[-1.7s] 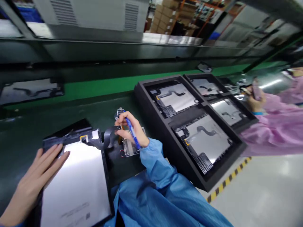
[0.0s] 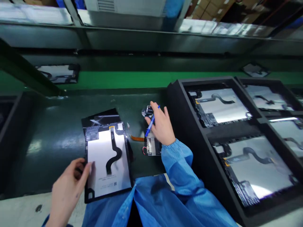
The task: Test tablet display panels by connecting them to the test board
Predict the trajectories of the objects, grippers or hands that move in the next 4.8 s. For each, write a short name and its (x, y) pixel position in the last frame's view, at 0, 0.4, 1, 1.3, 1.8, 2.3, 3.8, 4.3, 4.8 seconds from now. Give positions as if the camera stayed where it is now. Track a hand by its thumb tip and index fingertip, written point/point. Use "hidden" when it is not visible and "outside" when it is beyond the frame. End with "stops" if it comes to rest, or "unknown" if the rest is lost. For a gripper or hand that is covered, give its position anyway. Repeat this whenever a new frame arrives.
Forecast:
tablet display panel: (107, 161) (86, 180) outside outside outside hidden hidden hidden hidden
tablet display panel: (101, 118) (101, 118) (101, 118) (101, 118) (108, 141) (61, 160) (115, 140) stops
blue pen: (152, 122) (154, 121) (157, 121) (152, 133) (142, 143) (157, 142) (152, 150) (150, 153) (148, 153)
orange flex cable: (137, 138) (137, 138) (137, 138) (137, 138) (133, 135) (147, 126) (131, 143) (129, 148) (128, 149)
left hand: (91, 161)/(85, 161) (61, 185)/(64, 171) outside outside (122, 177)/(112, 147) (79, 186)/(66, 179) (119, 148)/(119, 180) (124, 147)/(125, 148) (123, 147)/(124, 149)
right hand: (148, 116)/(151, 103) (147, 113)/(150, 103) (148, 116)/(149, 106) (141, 128)/(139, 121) (131, 139)/(127, 130) (139, 131)/(140, 130) (133, 142)/(134, 144) (129, 147)/(132, 148) (128, 149)/(131, 150)

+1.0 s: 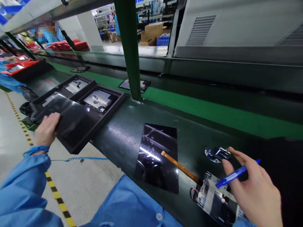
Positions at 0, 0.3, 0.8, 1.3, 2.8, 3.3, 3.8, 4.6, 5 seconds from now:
tablet display panel: (64, 119) (76, 124) (90, 127) hidden hidden hidden hidden hidden hidden
tablet display panel: (159, 156) (159, 156) (159, 153) (128, 144) (170, 157) (166, 158) stops
blue pen: (237, 174) (225, 184) (201, 184) (231, 201) (222, 205) (216, 206) (213, 204) (209, 208) outside
orange flex cable: (180, 166) (180, 166) (180, 164) (206, 169) (178, 171) (174, 175) (173, 176) (171, 180) (190, 169)
left hand: (58, 122)/(57, 115) (65, 120)/(71, 118) (159, 197)/(163, 161) (130, 172)/(128, 160) (179, 170)/(168, 199) (180, 171)/(180, 173) (177, 171)/(178, 174) (178, 176)/(180, 181) (159, 163)/(161, 153)
right hand: (225, 160)/(228, 148) (209, 167)/(207, 158) (187, 169)/(186, 157) (206, 168)/(206, 168) (196, 176)/(195, 177) (190, 177)/(189, 179) (188, 177)/(188, 181) (183, 181)/(185, 185) (239, 209)/(227, 195)

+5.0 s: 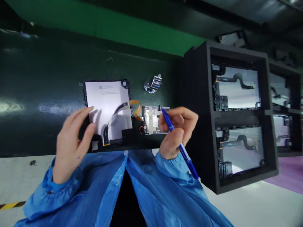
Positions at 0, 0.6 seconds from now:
blue pen: (179, 143) (132, 147)
left hand: (98, 123)/(98, 110) (96, 149)/(100, 168)
right hand: (163, 124)/(156, 117) (112, 134)/(121, 142)

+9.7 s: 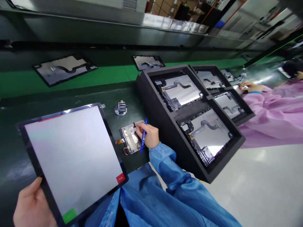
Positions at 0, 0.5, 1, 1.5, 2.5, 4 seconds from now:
tablet display panel: hidden hidden (100, 196) (88, 183) (84, 173) outside
blue pen: (143, 136) (147, 139) (138, 153) (116, 139) (121, 154) (131, 135)
orange flex cable: (119, 142) (119, 142) hidden hidden (105, 154) (126, 139)
right hand: (137, 127)/(134, 127) (136, 127)/(134, 128) (124, 151)/(117, 153) (110, 144)/(97, 120) (106, 151)/(108, 150) (115, 133)/(111, 121)

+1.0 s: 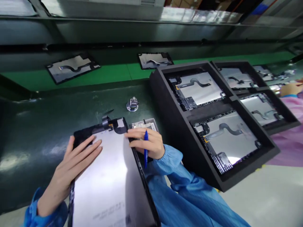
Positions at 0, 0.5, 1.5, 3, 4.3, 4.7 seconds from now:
tablet display panel: (110, 180) (100, 169) (97, 158) (18, 173) outside outside
blue pen: (146, 147) (126, 132) (130, 146) (141, 130) (146, 128) (152, 132)
orange flex cable: hidden hidden (116, 145) (135, 135) (131, 132) (129, 132)
left hand: (84, 162)/(99, 148) (84, 154)/(96, 145) (112, 144)/(113, 146) outside/(8, 226) unknown
right hand: (133, 144)/(127, 145) (120, 137)/(110, 113) (117, 142)/(118, 141) (126, 127)/(123, 116) (136, 132)/(131, 129) (134, 128)/(130, 127)

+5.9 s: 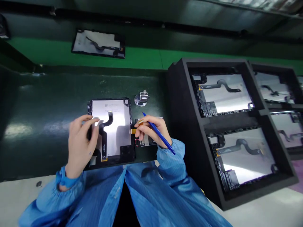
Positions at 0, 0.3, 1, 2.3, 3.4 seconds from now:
blue pen: (159, 134) (153, 141) (146, 146) (141, 149) (132, 155)
orange flex cable: (134, 131) (130, 130) (123, 136) (120, 142) (126, 125)
left hand: (98, 126)/(99, 119) (117, 133)/(108, 141) (106, 162)/(113, 161) (116, 143)/(116, 145) (111, 161)/(95, 134)
right hand: (137, 127)/(137, 126) (131, 131)/(128, 135) (123, 138)/(123, 141) (118, 142)/(121, 146) (111, 144)/(120, 153)

